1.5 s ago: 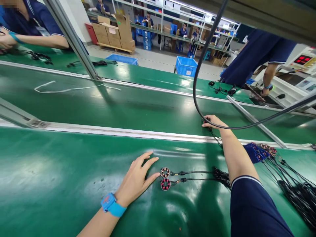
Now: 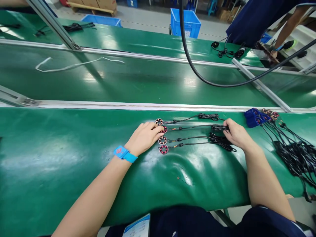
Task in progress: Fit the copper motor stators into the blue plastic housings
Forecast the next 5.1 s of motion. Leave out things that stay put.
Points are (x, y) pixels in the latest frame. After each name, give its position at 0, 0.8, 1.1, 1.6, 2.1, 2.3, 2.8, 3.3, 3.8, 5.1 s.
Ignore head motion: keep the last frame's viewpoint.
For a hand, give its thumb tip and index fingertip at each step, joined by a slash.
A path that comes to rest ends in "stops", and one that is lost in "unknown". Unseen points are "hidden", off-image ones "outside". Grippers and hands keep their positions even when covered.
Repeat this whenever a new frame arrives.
copper-wound stator with black cable: (159, 122) (159, 122) (160, 122) (162, 120) (165, 121) (165, 123) (165, 122) (164, 125) (166, 125) (166, 122)
left hand: (163, 134)/(163, 130) (163, 133)/(161, 133) (160, 128)/(158, 126) (164, 123)/(162, 121) (165, 122)/(164, 125) (167, 122)/(166, 124) (169, 122)/(167, 125) (169, 129)/(164, 126) (170, 125)/(169, 125) (167, 125)/(165, 125)
right hand: (225, 130)/(224, 127) (220, 130)/(228, 132) (214, 120)/(214, 113) (224, 112)/(226, 118) (213, 117)/(215, 118) (213, 117)/(216, 120) (213, 117)/(216, 120) (213, 117)/(217, 121) (213, 118)/(218, 122) (169, 117)/(171, 121)

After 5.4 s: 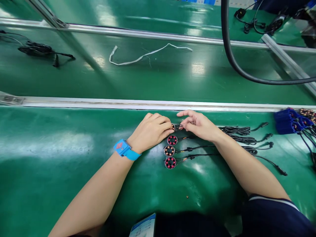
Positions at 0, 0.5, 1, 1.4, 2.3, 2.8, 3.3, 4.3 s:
left hand: (173, 130)/(171, 129) (172, 131)/(170, 130) (177, 132)/(174, 131) (177, 129)/(173, 132) (170, 145)/(169, 140) (172, 156)/(168, 152) (172, 163)/(167, 153) (168, 158)/(166, 153)
right hand: (184, 127)/(178, 117) (184, 127)/(180, 116) (189, 130)/(187, 125) (188, 130)/(186, 127) (188, 139)/(188, 135) (198, 151)/(198, 149) (198, 156)/(200, 152) (202, 159)/(207, 157)

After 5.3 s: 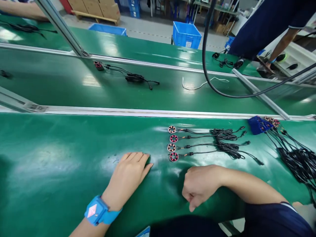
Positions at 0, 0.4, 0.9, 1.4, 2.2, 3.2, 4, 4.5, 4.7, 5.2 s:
pair of stators with coiled black cables: (99, 66) (99, 66) (98, 63) (106, 68) (154, 86) (171, 178) (171, 172) (176, 170) stops
left hand: (149, 162)/(148, 157) (149, 166)/(145, 166) (154, 165)/(146, 165) (157, 164)/(151, 161) (157, 95)/(156, 93) (170, 187)/(170, 186) (172, 183)/(170, 181) (177, 181)/(175, 179) (177, 183)/(176, 179) (174, 166)/(175, 156)
right hand: (192, 212)/(195, 202) (152, 99)/(153, 95) (147, 82)/(149, 77) (151, 88)/(150, 83) (201, 104)/(205, 103) (264, 186)/(265, 180) (246, 179)/(245, 174) (247, 174)/(248, 169) (247, 175)/(249, 170) (237, 156)/(234, 153)

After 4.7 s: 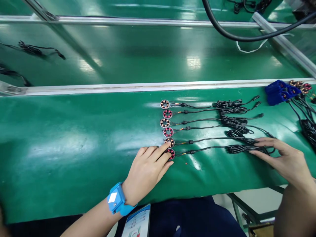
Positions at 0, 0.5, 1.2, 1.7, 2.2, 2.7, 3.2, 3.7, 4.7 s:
left hand: (171, 160)/(170, 157) (167, 145)/(168, 134) (168, 143)/(167, 134) (167, 142)/(168, 133) (167, 142)/(168, 133) (168, 142)/(168, 134) (166, 148)/(168, 132) (159, 157)/(158, 146) (171, 130)/(171, 120)
right hand: (254, 152)/(257, 146) (244, 131)/(241, 128) (243, 131)/(244, 128) (244, 128)/(245, 125) (243, 120)/(240, 117) (244, 118)/(243, 119) (246, 114)/(244, 114) (182, 112)/(183, 112) (178, 115)/(182, 119)

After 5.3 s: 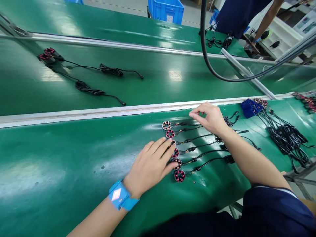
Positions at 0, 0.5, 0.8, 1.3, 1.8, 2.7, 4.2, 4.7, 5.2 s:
pair of red stators with coiled black cables: (49, 56) (49, 56) (49, 56) (56, 55) (124, 85) (165, 102) (163, 113) stops
left hand: (177, 163)/(174, 148) (162, 183)/(158, 168) (162, 180)/(156, 163) (160, 177)/(157, 163) (134, 109)/(129, 93) (164, 110)/(162, 101) (165, 118)/(162, 118) (165, 119)/(163, 116) (145, 166)/(141, 149)
right hand: (191, 114)/(192, 116) (124, 83)/(128, 76) (106, 84)/(120, 83) (121, 80)/(123, 76) (192, 100)/(192, 96) (226, 109)/(224, 106) (222, 114)/(219, 113) (239, 113)/(234, 108) unknown

